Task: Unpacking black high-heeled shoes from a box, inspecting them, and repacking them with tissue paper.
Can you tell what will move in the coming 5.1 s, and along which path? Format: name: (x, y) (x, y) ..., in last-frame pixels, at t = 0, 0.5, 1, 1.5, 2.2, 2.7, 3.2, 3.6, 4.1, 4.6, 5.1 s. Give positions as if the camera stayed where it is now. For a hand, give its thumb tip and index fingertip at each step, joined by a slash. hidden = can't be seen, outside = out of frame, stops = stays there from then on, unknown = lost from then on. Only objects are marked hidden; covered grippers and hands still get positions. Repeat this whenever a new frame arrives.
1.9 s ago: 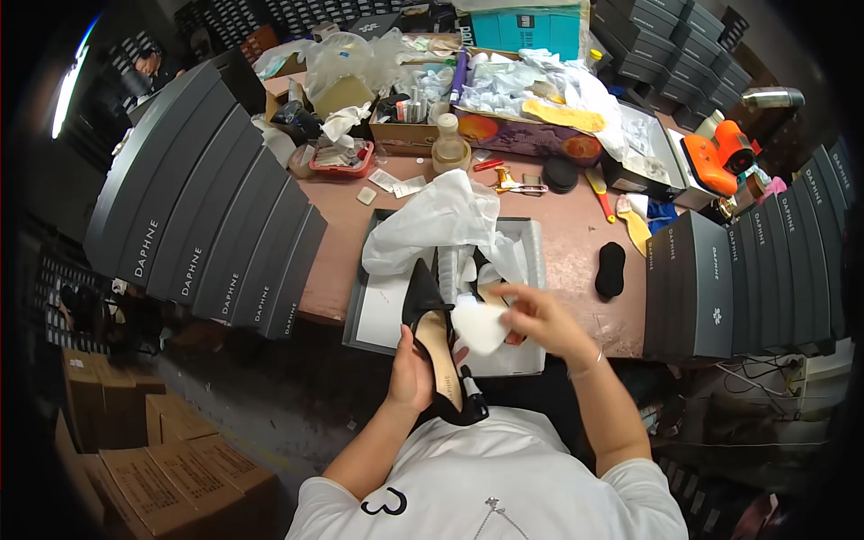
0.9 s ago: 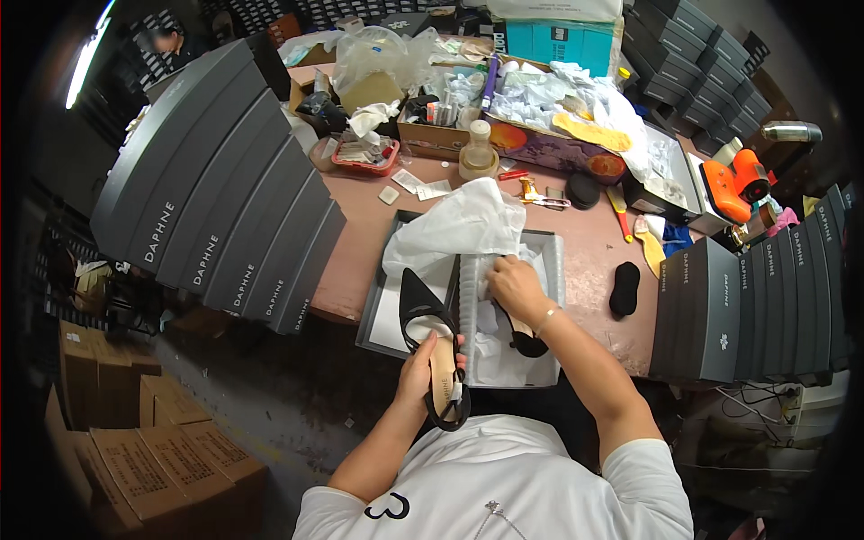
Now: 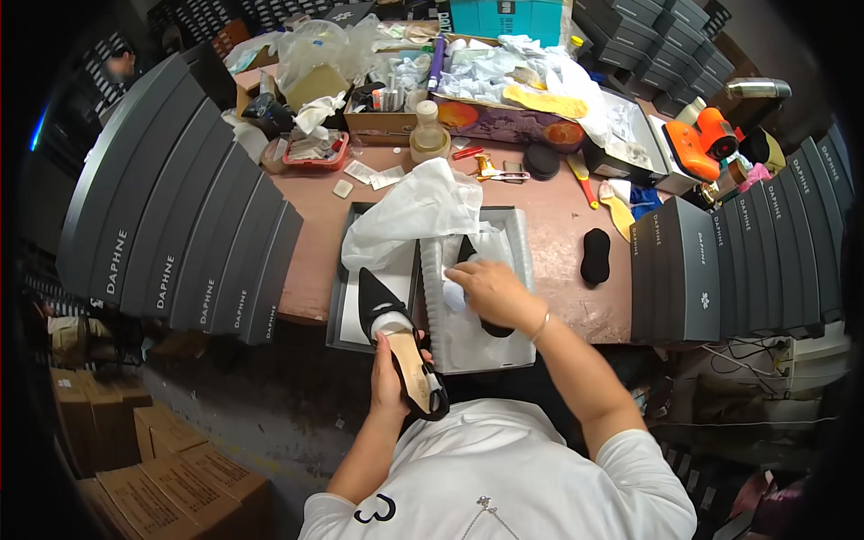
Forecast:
black high-heeled shoe: (400, 343) (411, 330) (424, 334) (452, 359) (545, 289) (557, 291) (504, 333) (517, 337) (496, 268) stops
black high-heeled shoe: (478, 277) (478, 277) (478, 277) (478, 277) (509, 297) (513, 307) (460, 348) (471, 346) (446, 320) (459, 340) (418, 335)
white toe-shaping insert: (390, 321) (404, 306) hidden hidden hidden hidden hidden hidden hidden hidden hidden
white tissue wad: (455, 296) (445, 303) (420, 320) (445, 330) (554, 273) hidden hidden hidden hidden hidden hidden
black polishing sponge: (594, 256) (594, 256) (594, 256) (594, 256) (594, 256) (594, 256) (594, 256) (594, 256) (594, 256) (473, 303) (454, 320)
left hand: (376, 334)/(419, 335) (385, 314)/(428, 318) (397, 320)/(438, 321) (423, 345)/(470, 355) (470, 299)/(487, 291) (472, 346)/(479, 326) (446, 364)/(458, 353) (437, 315)/(473, 320) (440, 310)/(452, 309) (472, 344)/(479, 329) (431, 330)/(433, 323)
right hand: (465, 303)/(444, 280) (454, 309)/(450, 294) (424, 341)/(439, 321) (444, 338)/(445, 284) (550, 314)/(537, 288) (545, 332)/(543, 332) (510, 340)/(478, 343) (531, 304)/(482, 310) (560, 238)/(576, 229) (496, 337)/(470, 319) (473, 349)/(452, 323)

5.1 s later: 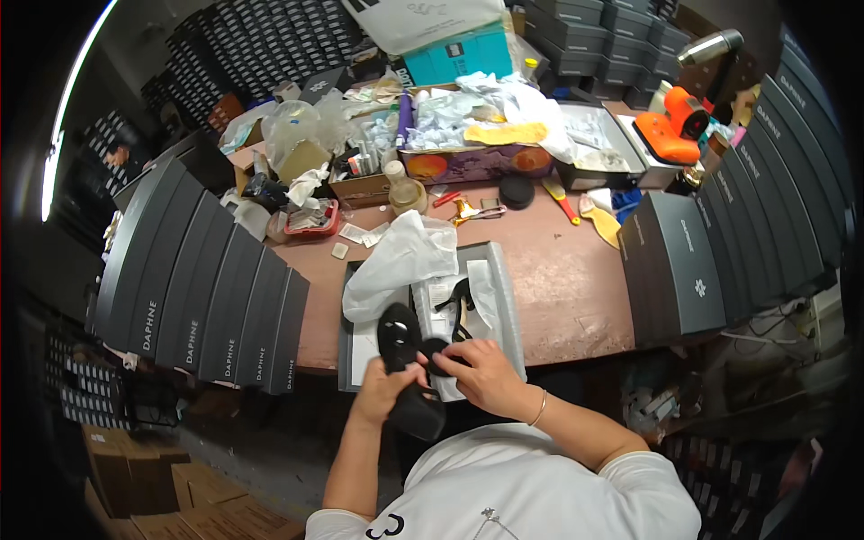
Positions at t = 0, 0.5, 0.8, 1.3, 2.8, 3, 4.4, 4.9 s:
black high-heeled shoe: (462, 313) (467, 340) (459, 320) (455, 349) (522, 317) (547, 313) (501, 286) (578, 285)
black high-heeled shoe: (408, 371) (377, 323) stops
black polishing sponge: (437, 355) (510, 345) (520, 341) (468, 318) (560, 272) stops
white dust bag: (401, 261) (401, 261) (401, 261) (401, 261) (391, 256) (376, 243) (494, 303) (579, 305)
left hand: (416, 365)/(420, 360) (461, 312)/(463, 313) (448, 309)/(455, 306) (471, 385)/(450, 354) (383, 224)/(379, 217) (347, 203)/(346, 197) (516, 418)/(542, 402) (531, 401)/(546, 370)
right hand: (463, 379)/(437, 357) (521, 357)/(515, 332) (528, 350)/(523, 328) (498, 341)/(479, 322) (567, 390)/(517, 360) (595, 375)/(532, 358) (489, 338)/(496, 299) (574, 319)/(583, 282)

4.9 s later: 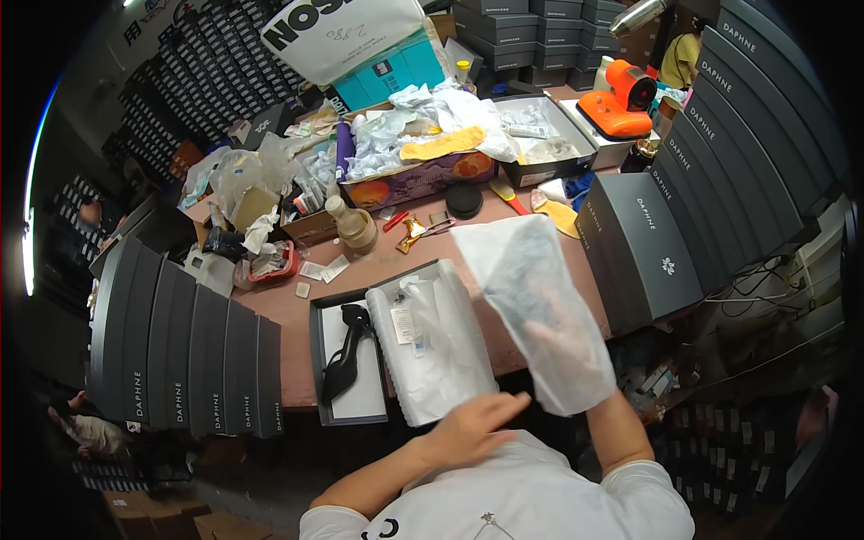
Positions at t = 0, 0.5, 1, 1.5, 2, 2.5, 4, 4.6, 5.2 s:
black high-heeled shoe: (344, 355) (344, 355) (348, 362) (361, 387) (529, 330) (551, 324) (322, 302) (419, 342) hidden
white dust bag: (537, 308) (575, 295) stops
white dust bag: (435, 331) (435, 331) (435, 331) (435, 331) (406, 308) (433, 246) (352, 318) (421, 348) (424, 333)
white foam wrapping sheet: (435, 371) (435, 371) (435, 371) (435, 371) (435, 371) (435, 371) (435, 371) (435, 371) (382, 348)
left hand: (500, 414)/(508, 383) (453, 352)/(450, 353) (436, 389)/(422, 367) (358, 378)/(362, 366) (377, 254)/(378, 262) (403, 279)/(384, 283) (345, 342)/(326, 321) (413, 430)/(419, 428) (446, 419)/(440, 414)
right hand: (530, 326)/(534, 286) (574, 381)/(572, 373) (354, 334)/(359, 331) (417, 424)/(384, 364) (578, 367)/(525, 334) (609, 354)/(550, 348) (442, 380)/(431, 357) (427, 379)/(436, 373) (433, 391)/(429, 372)

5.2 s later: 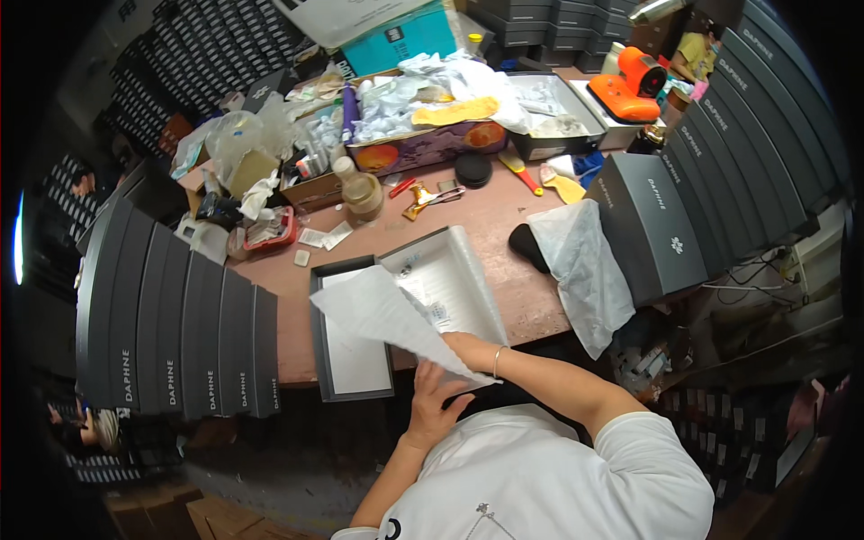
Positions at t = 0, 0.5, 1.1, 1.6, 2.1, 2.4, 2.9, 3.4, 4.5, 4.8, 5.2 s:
white dust bag: (585, 270) (585, 270) (584, 253) (444, 280) (429, 290) (425, 290) (417, 295) (426, 301) hidden hidden hidden
white foam wrapping sheet: (391, 317) (472, 310) (497, 361) (497, 361) (497, 361) (497, 361) (449, 306) (467, 292) hidden hidden hidden
gray shoe box base: (443, 300) (443, 300) (443, 300) (443, 300) (443, 300) (443, 300) (443, 300) (443, 300) (428, 317) (423, 315) (643, 231)
gray shoe box lid: (351, 331) (351, 331) (351, 331) (351, 331) (351, 331) (351, 331) (351, 331) (351, 331) (426, 307) (422, 307) (662, 199)
left hand: (459, 391)/(452, 386) (454, 332)/(450, 300) (496, 284)/(497, 276) (466, 316)/(456, 287) (422, 289)/(416, 282) (449, 299)/(458, 299) (453, 311)/(436, 298) (384, 353)/(374, 342) (402, 338)/(384, 326) (384, 335)/(397, 333) (581, 281)/(573, 237)
right hand: (438, 364)/(434, 344) (622, 335)/(625, 324) (629, 233)/(626, 225) (483, 429)/(472, 419) (448, 330)/(447, 294) (464, 331)/(456, 307) (467, 325)/(469, 331) (520, 319)/(516, 310) (451, 301)/(458, 282) (442, 306)/(448, 290) (692, 197)/(693, 169)

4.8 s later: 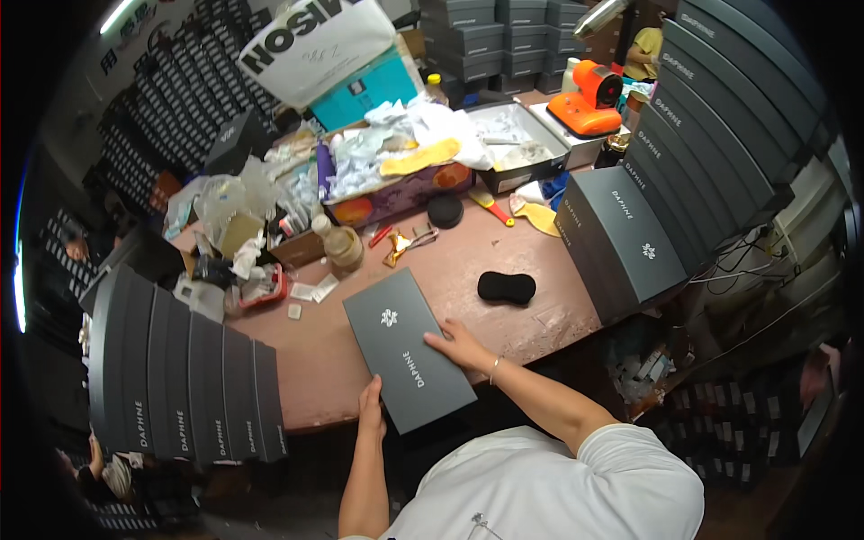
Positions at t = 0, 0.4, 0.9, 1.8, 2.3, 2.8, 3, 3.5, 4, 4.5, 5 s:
gray shoe box base: (410, 355) (603, 242) (601, 226) stops
gray shoe box lid: (408, 348) (617, 208) (641, 202) stops
gray shoe box base: (162, 371) (162, 371) (162, 371) (434, 357) (434, 342) stops
gray shoe box lid: (119, 360) (119, 360) (119, 360) (426, 351) (386, 328) (288, 379) stops
white foam wrapping sheet: hidden hidden hidden hidden (439, 330) (439, 330) (425, 328) (376, 336) stops
white dust bag: hidden hidden hidden hidden hidden hidden hidden (425, 328) (408, 352) (392, 370) (391, 401)
black high-heeled shoe: hidden hidden hidden hidden hidden hidden hidden hidden hidden (393, 333) (439, 381)
left hand: (375, 379)/(388, 375) (543, 303)/(532, 263) (107, 475)/(100, 474) (403, 387)/(411, 381) (362, 392)/(357, 370) (461, 428)/(456, 407) (509, 413)/(513, 394) (416, 376)/(405, 359) (427, 398)/(395, 380) (348, 387)/(381, 375) (326, 383)/(349, 373)
right hand: (424, 345)/(430, 329) (643, 198)/(642, 169) (438, 392)/(403, 359) (474, 380)/(478, 361) (439, 389)/(431, 366) (484, 359)/(479, 347) (431, 400)/(420, 390) (445, 381)/(448, 366) (418, 383)/(415, 378) (399, 450)/(391, 438) (452, 391)/(439, 362)

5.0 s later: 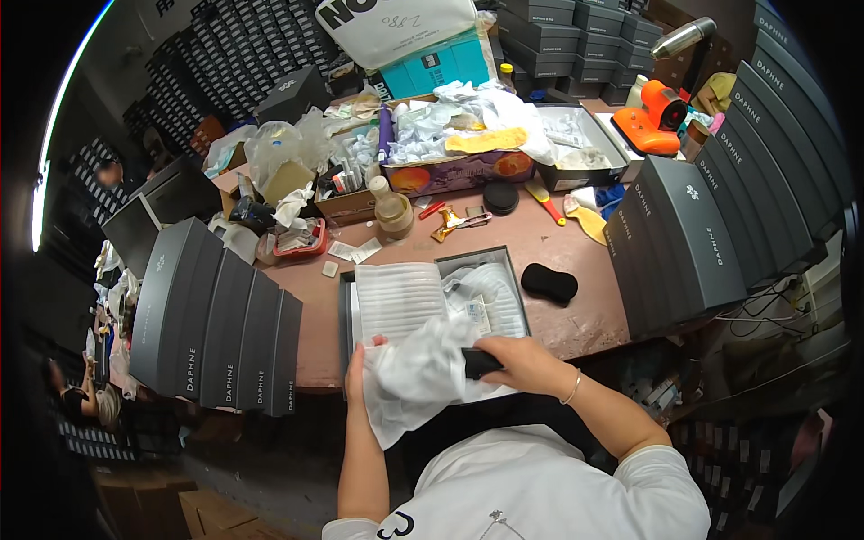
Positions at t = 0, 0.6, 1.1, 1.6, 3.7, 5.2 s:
white dust bag: (419, 374) (428, 301) (362, 332) stops
black high-heeled shoe: (475, 362) (514, 274) (457, 385) (452, 380) (422, 373) (420, 374)
white tissue wad: hidden (534, 284) (466, 372) hidden (460, 337) (466, 340)
left hand: (355, 343)/(381, 337) (397, 325)/(388, 321) (431, 342)/(468, 346) (413, 355)/(447, 343) (384, 354)/(421, 348) (359, 344)/(387, 326)
right hand: (486, 375)/(480, 343) (553, 300)/(555, 297) (481, 349)/(479, 327) (448, 370)/(441, 356) (471, 344)/(465, 323) (387, 387)/(403, 371)

